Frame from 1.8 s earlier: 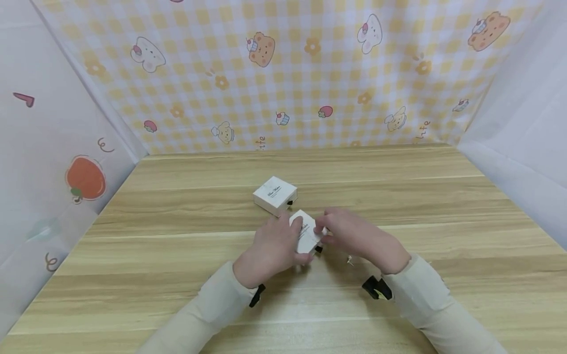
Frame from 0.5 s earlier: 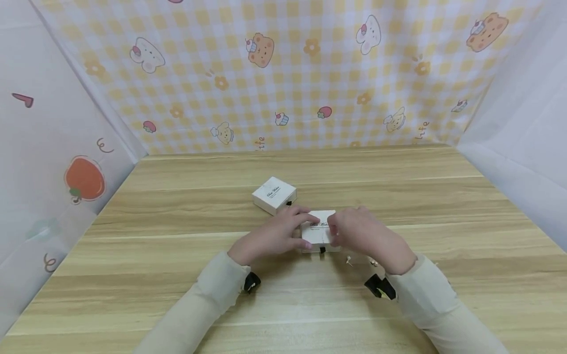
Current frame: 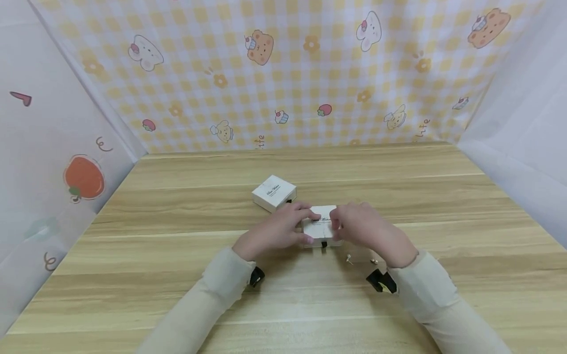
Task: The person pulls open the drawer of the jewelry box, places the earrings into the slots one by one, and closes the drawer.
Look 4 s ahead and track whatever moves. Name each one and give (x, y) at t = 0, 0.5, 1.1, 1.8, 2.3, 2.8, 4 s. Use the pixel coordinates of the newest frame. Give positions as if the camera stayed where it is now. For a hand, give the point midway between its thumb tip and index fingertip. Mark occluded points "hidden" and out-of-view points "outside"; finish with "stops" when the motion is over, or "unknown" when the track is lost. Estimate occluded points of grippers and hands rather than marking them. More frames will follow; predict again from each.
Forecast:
white jewelry box with black pull tab: (322, 225) (325, 219) (330, 211) (333, 205) (333, 200) (334, 198) (333, 194)
left hand: (314, 231) (317, 225) (322, 216) (326, 207) (327, 203) (327, 200) unknown
right hand: (332, 238) (335, 230) (340, 222) (345, 214) (347, 209) (345, 206) (343, 202)

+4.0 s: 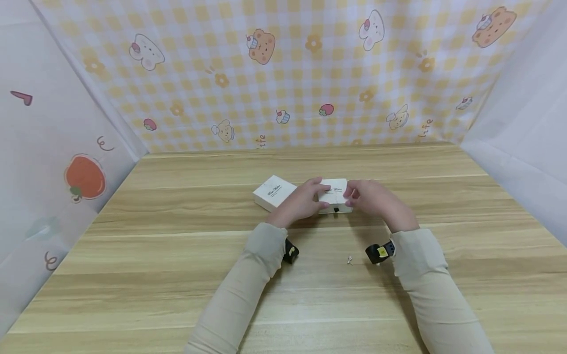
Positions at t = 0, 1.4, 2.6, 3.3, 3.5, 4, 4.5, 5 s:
white jewelry box sleeve: (275, 193) (275, 193) (277, 194) (279, 202) (280, 203) (280, 204) (282, 206) (283, 212)
right hand: (345, 202) (336, 194) (293, 206) (288, 214) (289, 215) (289, 216) (292, 219) (293, 228)

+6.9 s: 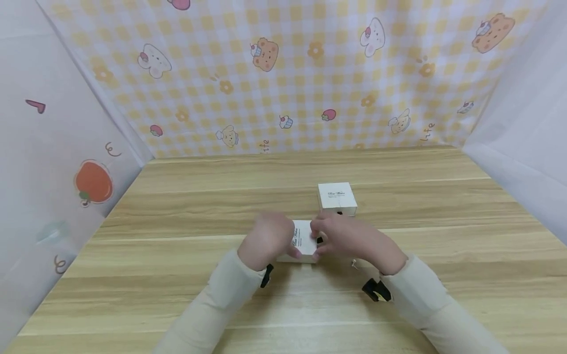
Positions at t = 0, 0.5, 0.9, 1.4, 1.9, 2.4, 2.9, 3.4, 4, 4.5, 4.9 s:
white jewelry box sleeve: (297, 239) (301, 245) (304, 248) stops
left hand: (286, 255) (291, 262) (293, 267) (293, 270) (303, 255) (316, 255) stops
right hand: (313, 252) (318, 258) (320, 260) (321, 260) (320, 254) (328, 249) (324, 253) (324, 254) (326, 254) (329, 255) (332, 254)

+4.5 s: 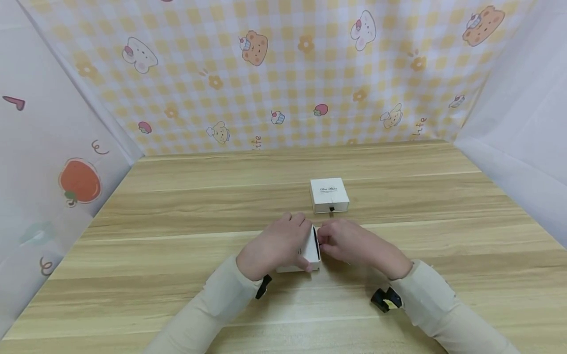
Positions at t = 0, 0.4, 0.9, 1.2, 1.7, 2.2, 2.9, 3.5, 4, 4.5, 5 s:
white box drawer with black insert: (317, 246) (317, 246) (319, 246) (320, 246) (322, 246) (324, 246) (328, 246) (331, 246) (333, 246) stops
right hand: (320, 251) (324, 250) (327, 250) (329, 250) (335, 249) (341, 249) (349, 248) (353, 248) (355, 248) stops

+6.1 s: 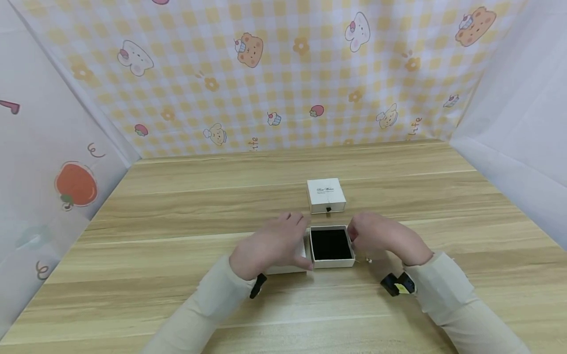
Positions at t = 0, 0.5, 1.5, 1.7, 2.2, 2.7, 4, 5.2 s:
small pearl earring: (369, 260) (369, 260) (369, 260) (369, 260) (369, 259) (370, 260) hidden (331, 218)
left hand: (308, 247) (315, 248) (311, 251) (311, 251) (312, 250) (313, 250) (323, 225) (326, 224)
right hand: (355, 249) (354, 248) (361, 250) (368, 251) (371, 250) (372, 253) (339, 221) (330, 222)

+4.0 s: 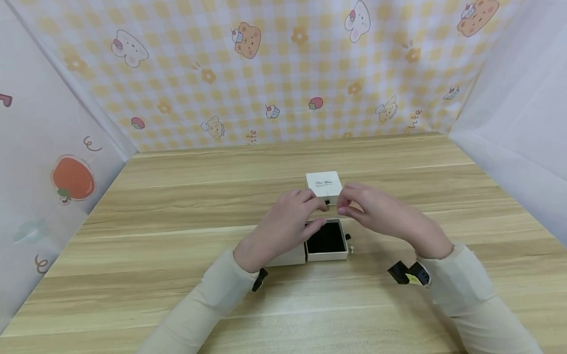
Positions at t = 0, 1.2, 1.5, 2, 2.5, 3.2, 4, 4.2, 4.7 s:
small pearl earring: hidden (329, 211) (328, 210) (324, 206) (318, 205) (316, 209) (317, 209) (318, 214) (319, 223)
left hand: (322, 219) (325, 217) (320, 215) (316, 208) (311, 206) (309, 210) (309, 206) (309, 206) (313, 225)
right hand: (338, 214) (329, 215) (328, 209) (325, 208) (319, 206) (316, 210) (320, 212) (320, 216) (318, 227)

